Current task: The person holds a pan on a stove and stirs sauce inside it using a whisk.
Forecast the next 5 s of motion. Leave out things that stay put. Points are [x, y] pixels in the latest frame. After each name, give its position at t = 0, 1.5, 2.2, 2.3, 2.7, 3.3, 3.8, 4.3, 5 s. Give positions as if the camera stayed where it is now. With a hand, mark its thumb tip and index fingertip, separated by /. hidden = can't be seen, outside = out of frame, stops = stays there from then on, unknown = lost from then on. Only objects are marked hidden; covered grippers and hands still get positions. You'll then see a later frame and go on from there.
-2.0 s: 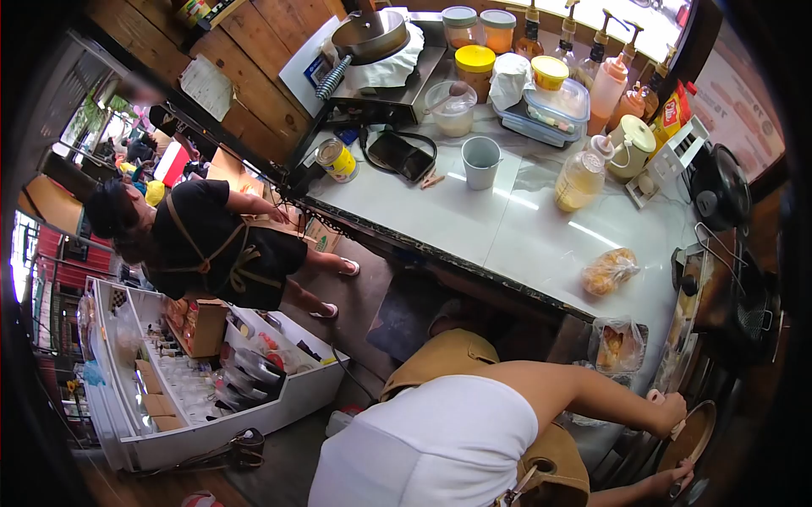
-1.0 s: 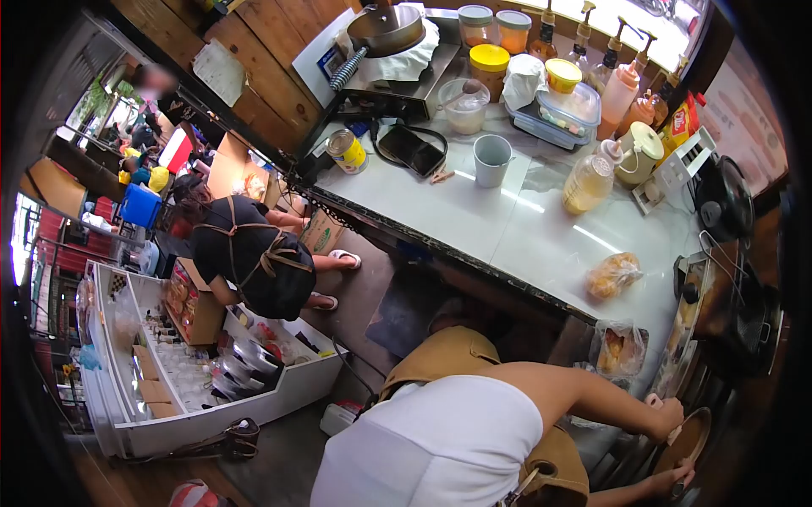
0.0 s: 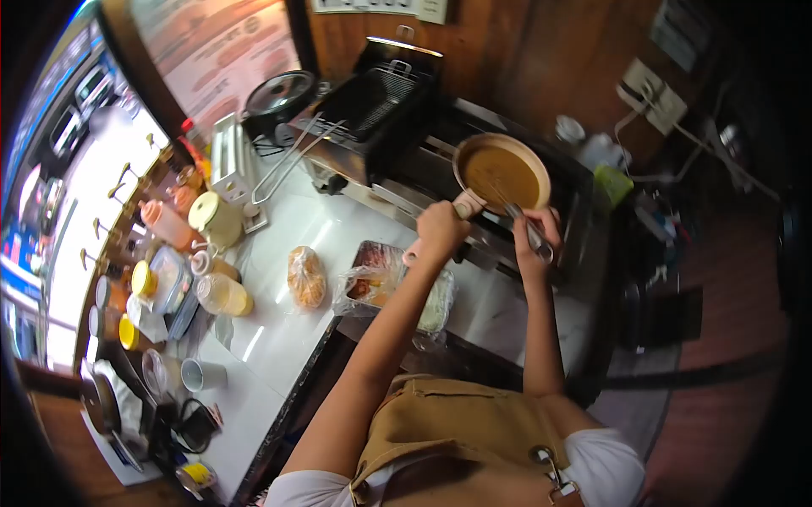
metal whisk: [520, 218] [530, 196] [549, 175] [552, 172] [529, 196] [521, 179] [543, 176] [545, 175] [529, 183]
left hand: [460, 223]/[450, 217] [474, 219]/[464, 211] [472, 217]/[465, 210] [473, 217]/[465, 211] [473, 216]/[466, 210] [474, 223]/[466, 214] [472, 219]/[465, 212] [472, 215]/[466, 209] [477, 213]/[470, 207]
right hand: [523, 214]/[528, 213] [525, 181]/[531, 186] [521, 177]/[526, 181] [523, 177]/[528, 180] [521, 174]/[527, 177] [539, 172]/[543, 173] [535, 170]/[540, 170] [525, 175]/[530, 174] [524, 182]/[528, 180]

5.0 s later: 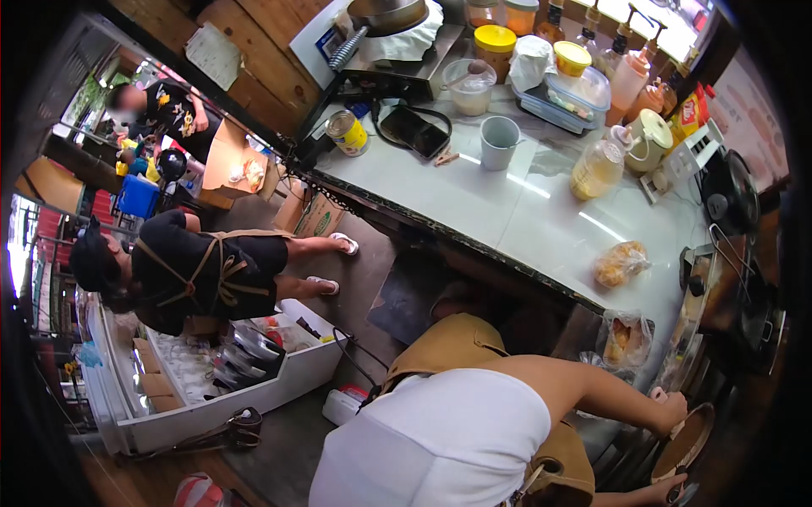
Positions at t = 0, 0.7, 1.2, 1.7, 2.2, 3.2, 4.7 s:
metal whisk: [679, 480] [674, 481] [670, 484] [666, 489] [666, 501] [671, 482] [666, 497]
right hand: [682, 477]/[681, 479] [677, 483]/[672, 487] [675, 483]/[672, 485] [674, 484]/[666, 489] [675, 495]/[669, 498] [674, 486]/[669, 489] [673, 494]/[667, 499]

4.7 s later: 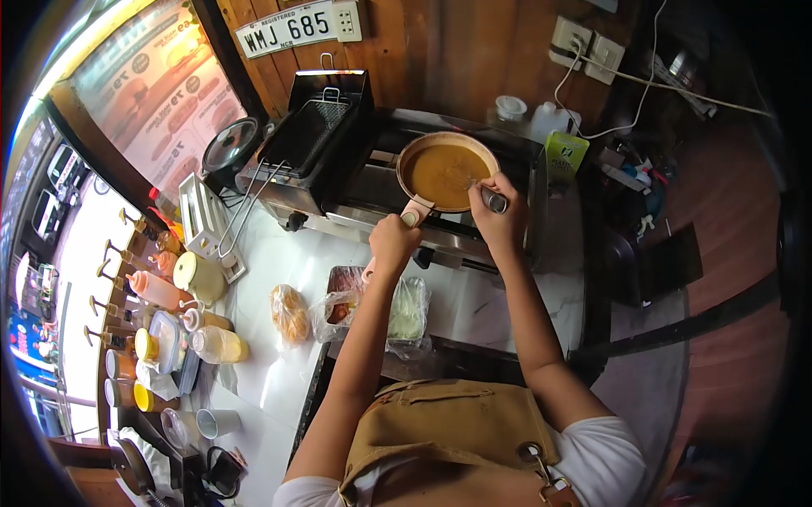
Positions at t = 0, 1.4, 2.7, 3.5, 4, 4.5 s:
metal whisk: [481, 191] [461, 190] [485, 195] [486, 181] [480, 188] [477, 191]
right hand: [475, 182]/[483, 186] [456, 189]/[466, 193] [469, 187]/[472, 189] [471, 177]/[477, 183] [468, 180]/[474, 183] [465, 183]/[472, 186]

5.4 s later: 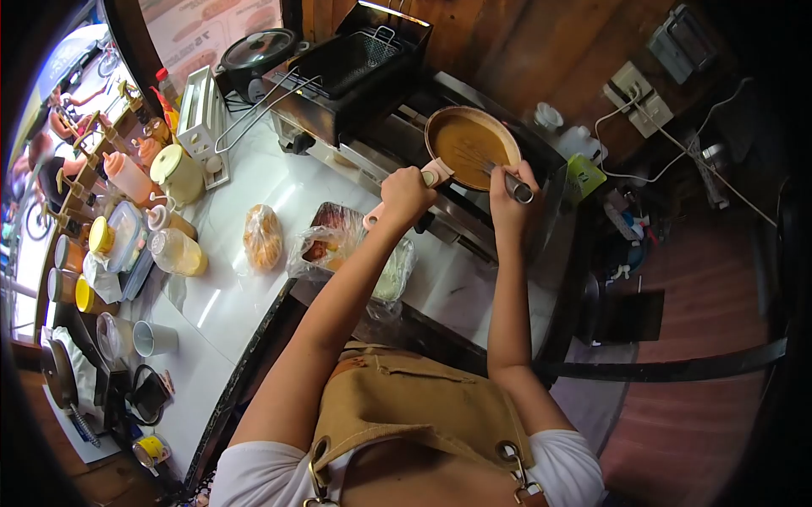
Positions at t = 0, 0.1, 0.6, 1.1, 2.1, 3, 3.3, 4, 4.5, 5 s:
metal whisk: [500, 175] [491, 165] [487, 160] [469, 172] [469, 175] [469, 175] [469, 175] [511, 151] [524, 154] [517, 150]
right hand: [501, 164]/[506, 172] [496, 162]/[501, 167] [482, 164]/[492, 166] [446, 198]/[474, 164] [417, 227]/[415, 240] [422, 252]/[430, 262] [472, 240]/[485, 206] [523, 161]/[524, 154] [538, 155]/[540, 155] [533, 147]/[534, 149]

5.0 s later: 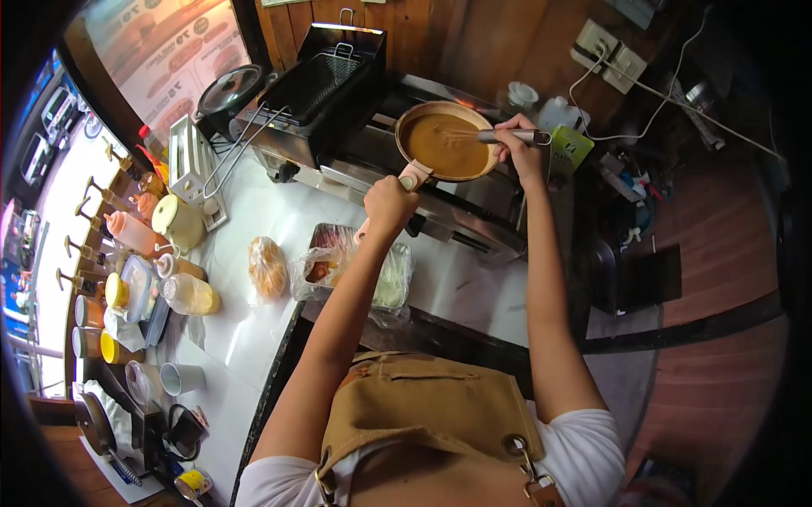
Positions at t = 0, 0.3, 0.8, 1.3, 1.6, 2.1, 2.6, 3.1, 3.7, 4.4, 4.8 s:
right hand: [502, 129]/[504, 130] [503, 119]/[506, 121] [493, 125]/[497, 127] [505, 120]/[508, 123] [507, 114]/[509, 116] [526, 120]/[528, 118] [519, 135]/[515, 122] [529, 125]/[525, 118] [529, 128]/[522, 121] [517, 125]/[517, 123] [527, 116]/[532, 120]

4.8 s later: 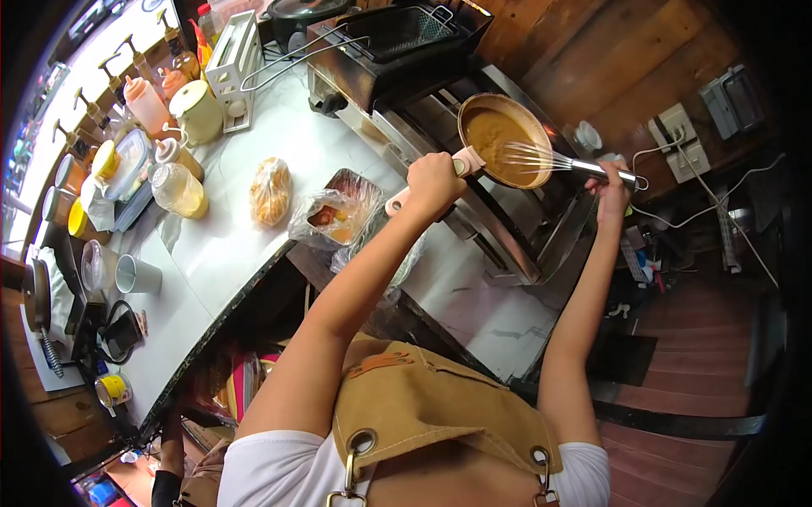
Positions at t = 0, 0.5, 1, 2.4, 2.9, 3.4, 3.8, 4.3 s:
metal whisk: [565, 162] [569, 161] [576, 158] [552, 150] [557, 155] [551, 159] [544, 149] [556, 165]
right hand: [600, 160]/[602, 165] [602, 157]/[602, 161] [605, 160]/[605, 164] [589, 151]/[588, 157] [591, 150]/[591, 158] [591, 155]/[594, 161] [575, 152]/[576, 155] [569, 160]/[573, 161]

